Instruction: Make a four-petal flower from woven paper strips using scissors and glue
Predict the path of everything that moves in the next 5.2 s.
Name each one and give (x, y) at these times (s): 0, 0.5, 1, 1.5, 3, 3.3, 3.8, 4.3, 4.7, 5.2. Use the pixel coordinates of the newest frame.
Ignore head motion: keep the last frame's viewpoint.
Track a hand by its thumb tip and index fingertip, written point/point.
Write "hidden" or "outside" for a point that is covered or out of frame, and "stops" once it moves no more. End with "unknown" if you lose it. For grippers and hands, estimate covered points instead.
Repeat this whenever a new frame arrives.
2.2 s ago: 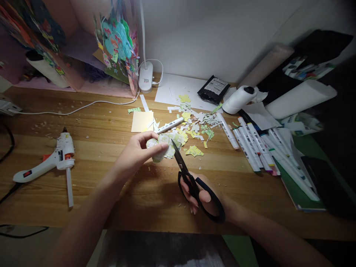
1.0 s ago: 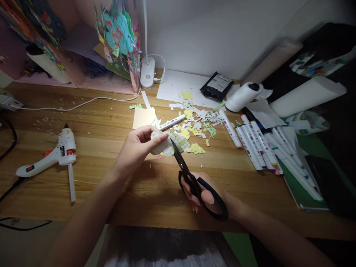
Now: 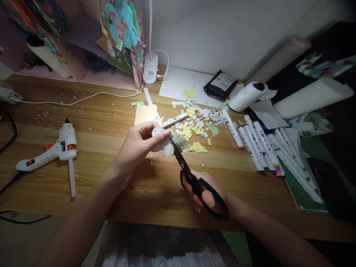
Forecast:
black scissors: (194, 182) (195, 183) (195, 181) (198, 179) (213, 136) (211, 136) (209, 139) (213, 140) stops
pale green woven paper flower: (166, 142) (167, 143) (170, 144) (182, 147) (140, 176) (136, 177) (136, 177) (136, 177) (141, 172) (142, 171)
white hot glue gun: (58, 148) (58, 148) (58, 148) (58, 148) (58, 148) (58, 148) (61, 149) (172, 177) (192, 165) (191, 171)
left hand: (172, 133)/(165, 140) (174, 134)/(168, 140) (178, 135)/(172, 138) (182, 142)/(174, 145) (143, 170)/(140, 171) (109, 180)/(105, 167) (44, 166)/(46, 159) (167, 212)/(164, 208) (146, 178)/(144, 181) (147, 177)/(145, 180)
right hand: (210, 200)/(190, 191) (217, 197)/(190, 192) (220, 194)/(186, 190) (218, 188)/(188, 185) (207, 138)/(215, 144) (208, 140)/(215, 137) (210, 141)/(208, 138) (164, 203)/(150, 189) (183, 178)/(180, 192) (183, 189)/(181, 201)

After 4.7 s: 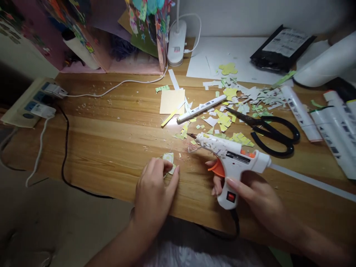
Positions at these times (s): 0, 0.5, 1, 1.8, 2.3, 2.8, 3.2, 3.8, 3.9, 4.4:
white hot glue gun: (234, 160) (232, 167) (232, 168) (230, 167) (230, 166) (225, 169) stops
right hand: (221, 176)/(216, 190) (222, 188)/(218, 201) (225, 185)/(222, 204) (225, 179)/(226, 202) (223, 174)/(230, 203) (221, 177)/(231, 206) (222, 177)/(233, 207) (220, 177)/(232, 208) (219, 178)/(230, 206) (221, 175)/(231, 203)

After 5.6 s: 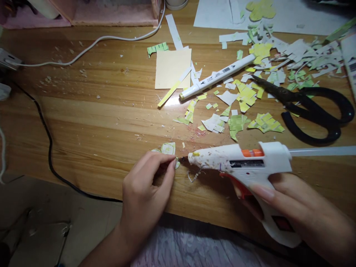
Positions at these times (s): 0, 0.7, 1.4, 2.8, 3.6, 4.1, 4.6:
white hot glue gun: (249, 168) (255, 164) (260, 165) (355, 130) (284, 163) (270, 166) (263, 169)
left hand: (171, 164)/(177, 162) (172, 164)/(179, 163) (177, 173)/(179, 170) (173, 176)/(177, 167) (176, 173)/(179, 171) (180, 170)/(179, 170) (177, 170)/(180, 169)
right hand: (245, 178)/(240, 202) (249, 176)/(262, 211) (258, 181)/(256, 212) (329, 141)/(283, 153) (271, 180)/(268, 207) (261, 187)/(257, 201) (263, 193)/(254, 203)

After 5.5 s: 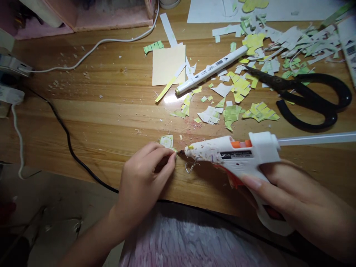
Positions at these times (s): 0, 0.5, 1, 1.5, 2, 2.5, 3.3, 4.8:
white hot glue gun: (240, 158) (240, 157) (241, 157) (242, 157) (255, 150) (259, 149) (255, 149) (243, 163)
left hand: (173, 157)/(177, 157) (172, 157)/(178, 157) (172, 157)/(178, 157) (171, 155)/(175, 157) (172, 155)/(175, 158) (173, 157)/(177, 158) (171, 164)/(175, 161) (169, 165)/(173, 161)
right hand: (234, 170)/(212, 169) (233, 173)/(231, 189) unknown

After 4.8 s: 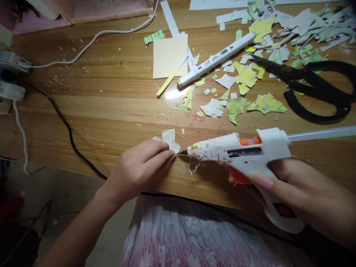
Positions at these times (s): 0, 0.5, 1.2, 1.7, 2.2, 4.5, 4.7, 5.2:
pale green woven paper flower: (169, 142) (169, 141) (170, 141) (170, 140) (170, 142) (166, 147) (166, 146) (155, 139)
white hot glue gun: (248, 156) (243, 156) (243, 159) (248, 160) hidden (265, 138) (271, 135) (272, 135)
left hand: (171, 159)/(175, 156) (172, 159)/(176, 155) (170, 158)/(175, 155) (173, 156)/(175, 155) (169, 156)/(174, 153) (165, 138)/(160, 130) (164, 136)/(159, 129) (154, 130)/(147, 124)
right hand: (242, 172)/(224, 175) (236, 170)/(234, 187) (236, 174)/(240, 193) (238, 176)/(223, 177) unknown

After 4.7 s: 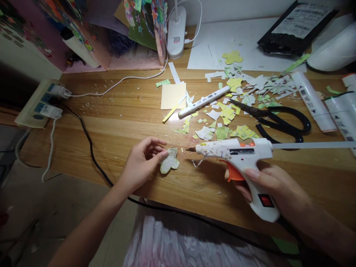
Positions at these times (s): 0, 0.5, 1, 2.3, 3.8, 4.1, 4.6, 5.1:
pale green woven paper flower: (170, 161) (161, 154) (107, 144) (175, 163) (176, 163) (177, 163) (177, 163) (179, 161)
white hot glue gun: (243, 156) (243, 156) (247, 151) (263, 144) (263, 146) stops
left hand: (169, 153)/(165, 146) (161, 147)/(156, 143) (111, 134)/(103, 125) (185, 163)/(185, 157) (187, 163)/(185, 157) (186, 163)/(185, 157) (185, 162)/(185, 157) (185, 167)/(184, 159)
right hand: (237, 166)/(238, 190) (238, 165)/(245, 194) (243, 161)/(242, 188) (257, 155)/(245, 171) (257, 157)/(239, 166) (257, 156)/(239, 166) (256, 156)/(236, 163) (257, 158)/(247, 178)

